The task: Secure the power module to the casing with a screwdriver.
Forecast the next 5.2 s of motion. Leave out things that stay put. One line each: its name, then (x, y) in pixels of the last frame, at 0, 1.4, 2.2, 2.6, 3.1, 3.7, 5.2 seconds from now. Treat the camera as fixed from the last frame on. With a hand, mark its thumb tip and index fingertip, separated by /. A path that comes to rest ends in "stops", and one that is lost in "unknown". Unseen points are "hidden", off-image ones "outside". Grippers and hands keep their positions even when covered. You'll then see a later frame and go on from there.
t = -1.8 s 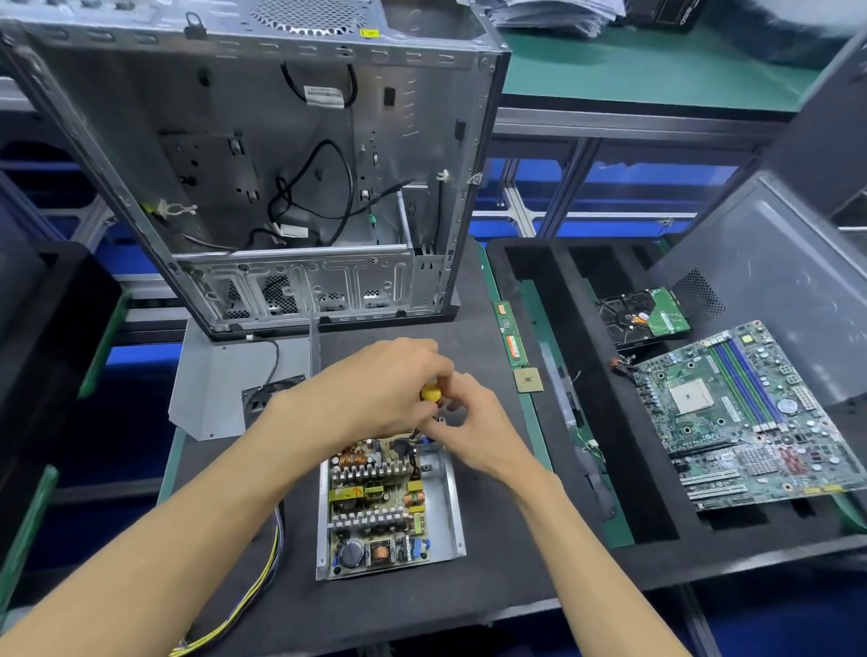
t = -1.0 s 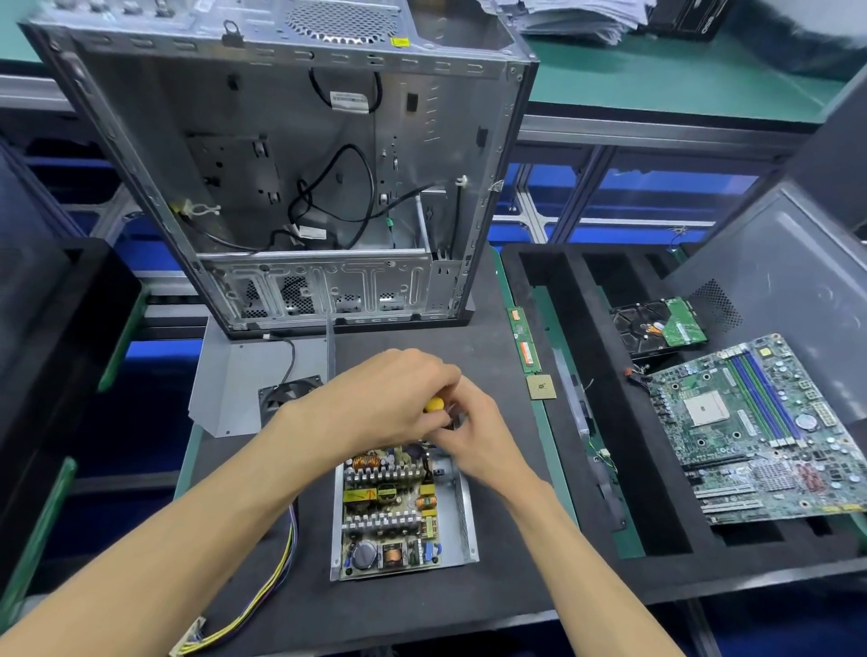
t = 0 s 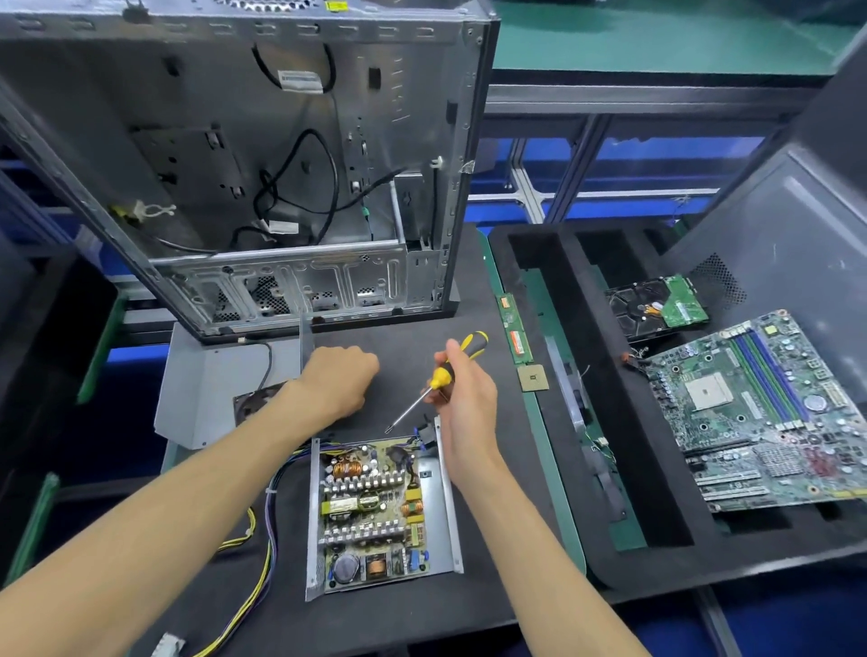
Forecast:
yellow and black screwdriver: (442, 377) (466, 355) (459, 362) (450, 360) (458, 356) (465, 370) (397, 373)
open power supply module with cables: (382, 509) (382, 509) (382, 509) (382, 509) (382, 509) (384, 509) (401, 500)
small black screw: hidden (392, 370) hidden hidden (392, 349) (404, 375) (375, 416)
left hand: (351, 383)/(356, 373) (387, 370)/(389, 364) (389, 361)/(389, 353) (381, 359)/(383, 351) (365, 365)/(367, 351) (316, 455)/(309, 447) (357, 449)/(349, 434)
right hand: (448, 345)/(430, 362) (482, 333)/(464, 345) (471, 346)/(454, 350) (462, 342)/(446, 349) (469, 337)/(453, 344) (478, 349)/(460, 356) (398, 351)/(389, 365)

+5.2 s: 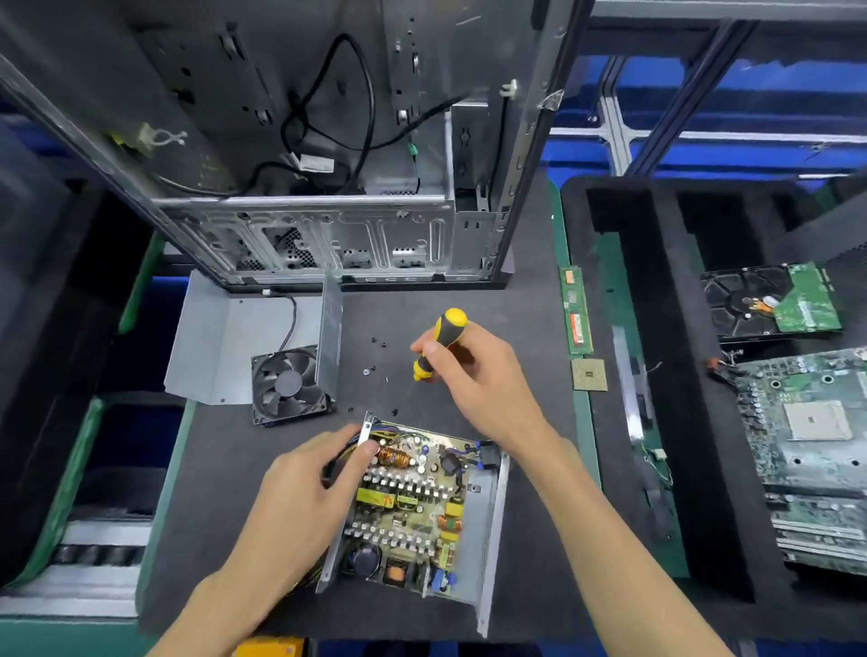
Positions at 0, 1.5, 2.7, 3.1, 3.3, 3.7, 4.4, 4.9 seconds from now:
yellow and black screwdriver: (425, 364) (417, 353) (390, 394) (360, 392) (364, 394) (376, 414) (397, 390) (384, 399)
left hand: (370, 448)/(367, 419) (371, 437)/(381, 442) (359, 498)/(389, 469) (387, 399)/(359, 388) (388, 388)/(360, 386) (372, 404)/(396, 391) (419, 398)/(384, 376) (385, 408)/(388, 402)
right hand: (429, 340)/(418, 352) (413, 336)/(407, 347) (364, 411)/(410, 392) (345, 417)/(378, 398) (346, 423)/(364, 397) (388, 405)/(375, 405) (389, 409)/(411, 405) (377, 419)/(392, 413)

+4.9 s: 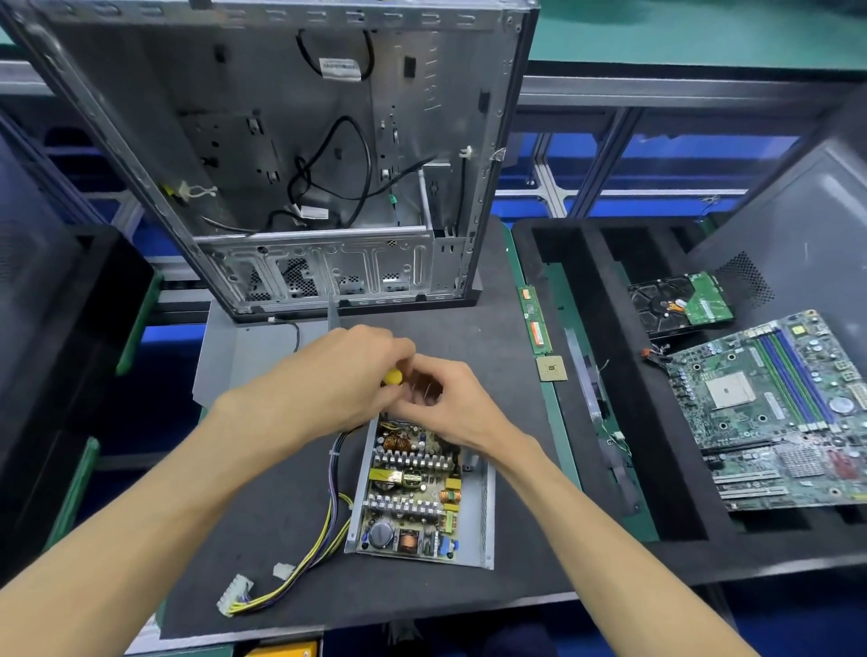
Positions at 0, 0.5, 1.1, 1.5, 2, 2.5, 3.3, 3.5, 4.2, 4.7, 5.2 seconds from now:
yellow and black screwdriver: (393, 378) (390, 385) (388, 375) (389, 377) (391, 378) (463, 354) (499, 401) (489, 386) (496, 388) (499, 380) (495, 369)
open power supply module with cables: (424, 490) (424, 490) (424, 490) (424, 490) (424, 490) (424, 490) (423, 491) (423, 482) (428, 472) stops
left hand: (395, 382)/(397, 377) (380, 389)/(404, 390) (405, 375)/(390, 364) (400, 379)/(402, 370) (401, 381)/(401, 374) (370, 413)/(346, 363) (378, 438)/(363, 446) (373, 434)/(360, 446) (381, 424)/(348, 419) (425, 415)/(451, 391) (460, 416)/(452, 402)
right hand: (386, 398)/(399, 390) (382, 396)/(394, 392) (386, 396)/(385, 388) (380, 389)/(389, 392) (384, 394)/(395, 393) (463, 328)/(456, 341) (472, 420)/(495, 414) (467, 406)/(486, 399) (462, 392)/(487, 401) (477, 367)/(491, 394) (475, 359)/(488, 384)

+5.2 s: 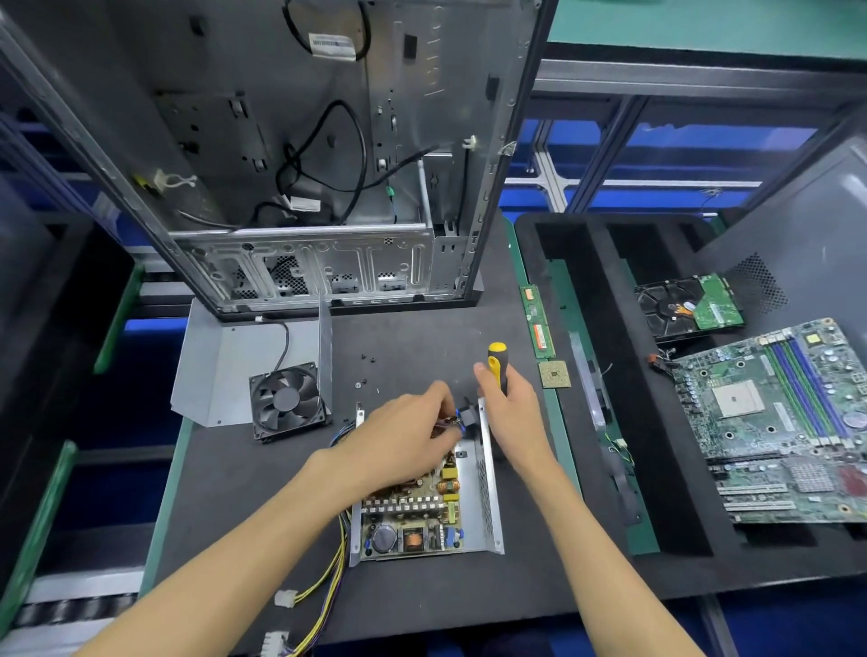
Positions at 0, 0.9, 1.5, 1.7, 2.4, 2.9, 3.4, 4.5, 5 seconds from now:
yellow and black screwdriver: (497, 378) (513, 399) (501, 397) (499, 398) (503, 324) (462, 309) (471, 306) (483, 333) (509, 339)
small black screw: hidden hidden hidden hidden hidden hidden hidden (414, 339) (438, 337)
left hand: (460, 429)/(451, 412) (462, 401)/(454, 390) (439, 402)/(449, 400) (444, 412)/(457, 420) (358, 338)/(375, 337) (362, 347)/(369, 341) (394, 351)/(390, 350) (407, 344)/(416, 336) (411, 349)/(419, 324)
right hand: (476, 366)/(490, 394) (480, 393)/(493, 402) (457, 403)/(478, 398) (461, 392)/(476, 400) (501, 291)/(489, 302) (476, 276)/(457, 292) (489, 280)/(467, 292) (509, 314)/(485, 327) (536, 322)/(513, 333)

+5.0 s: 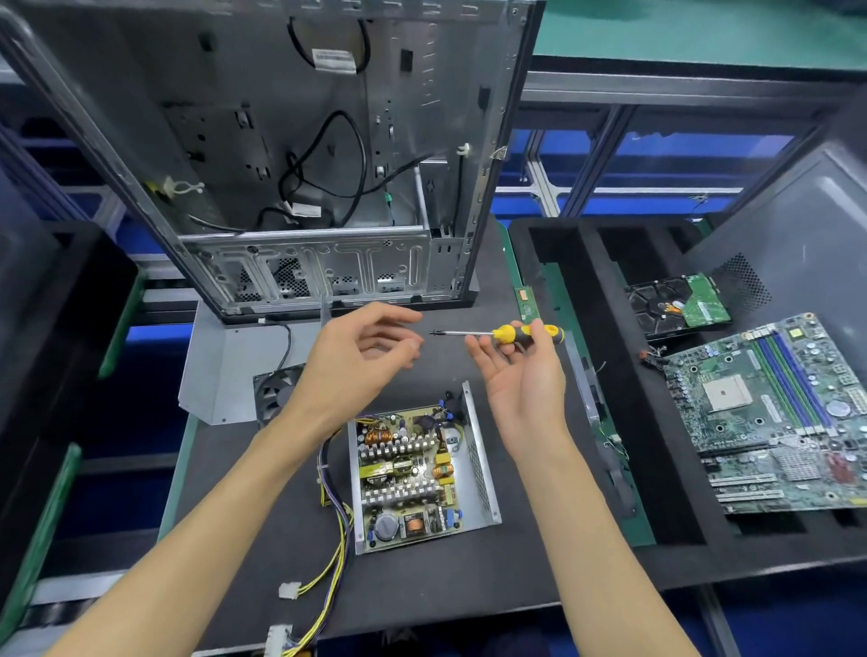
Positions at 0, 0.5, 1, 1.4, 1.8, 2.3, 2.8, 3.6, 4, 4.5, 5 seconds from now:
yellow and black screwdriver: (504, 333) (521, 359) (500, 377) (481, 380) (464, 385) (462, 386) (456, 389) stops
small black screw: (436, 333) (458, 401) (456, 425) (454, 432) hidden hidden hidden hidden hidden hidden hidden
left hand: (411, 343)/(418, 320) (465, 412)/(455, 386) (457, 415)/(456, 405) (452, 406)/(452, 415) (453, 403)/(437, 416) (449, 399)/(439, 415) (443, 398)/(425, 403) (435, 398)/(432, 405) (431, 399)/(431, 404) (438, 396)/(441, 408) (436, 396)/(441, 408)
right hand: (529, 317)/(507, 327) (543, 326)/(525, 342) (506, 348)/(497, 364) (476, 359)/(478, 375) (457, 377)/(466, 389) (454, 382)/(462, 392) (449, 385)/(459, 391) (442, 396)/(454, 401) stops

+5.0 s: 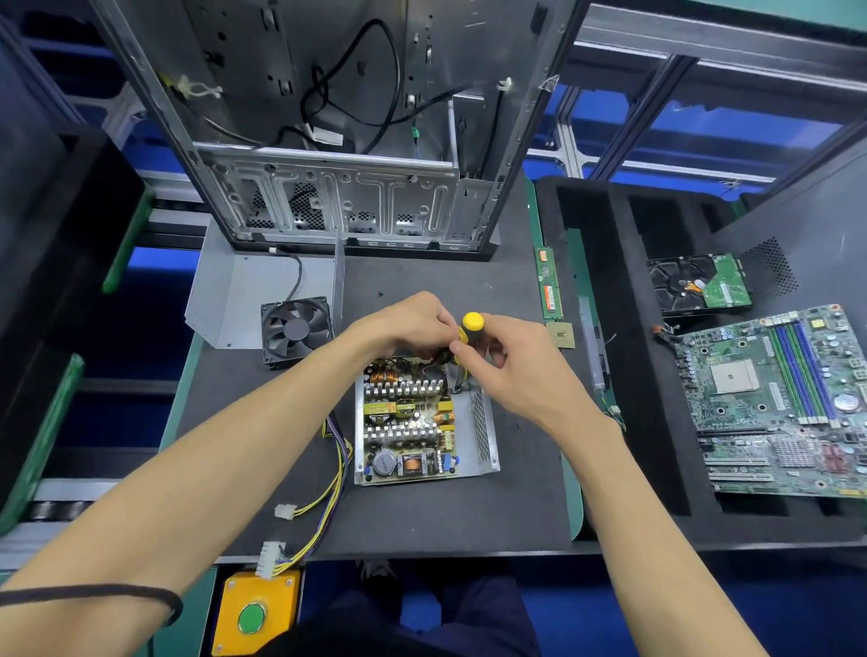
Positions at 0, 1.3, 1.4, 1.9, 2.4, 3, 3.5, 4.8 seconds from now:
yellow and black screwdriver: (467, 337) (479, 338) (478, 339) (480, 334) (514, 289) (518, 270) (529, 264) (479, 331)
small black screw: hidden hidden hidden (458, 379) (472, 329) (461, 309) (463, 299) hidden
left hand: (445, 344)/(450, 356) (460, 349)/(455, 359) (461, 350)/(455, 358) (463, 348)/(460, 356) (436, 330)/(458, 314) (454, 315)/(465, 309) (455, 302)/(468, 301) (454, 347)/(458, 352)
right hand: (455, 344)/(469, 351) (469, 338)/(477, 346) (469, 338)/(477, 347) (475, 326)/(480, 338) (520, 268)/(521, 284) (529, 246)/(523, 259) (545, 239)/(533, 250) (470, 325)/(478, 341)

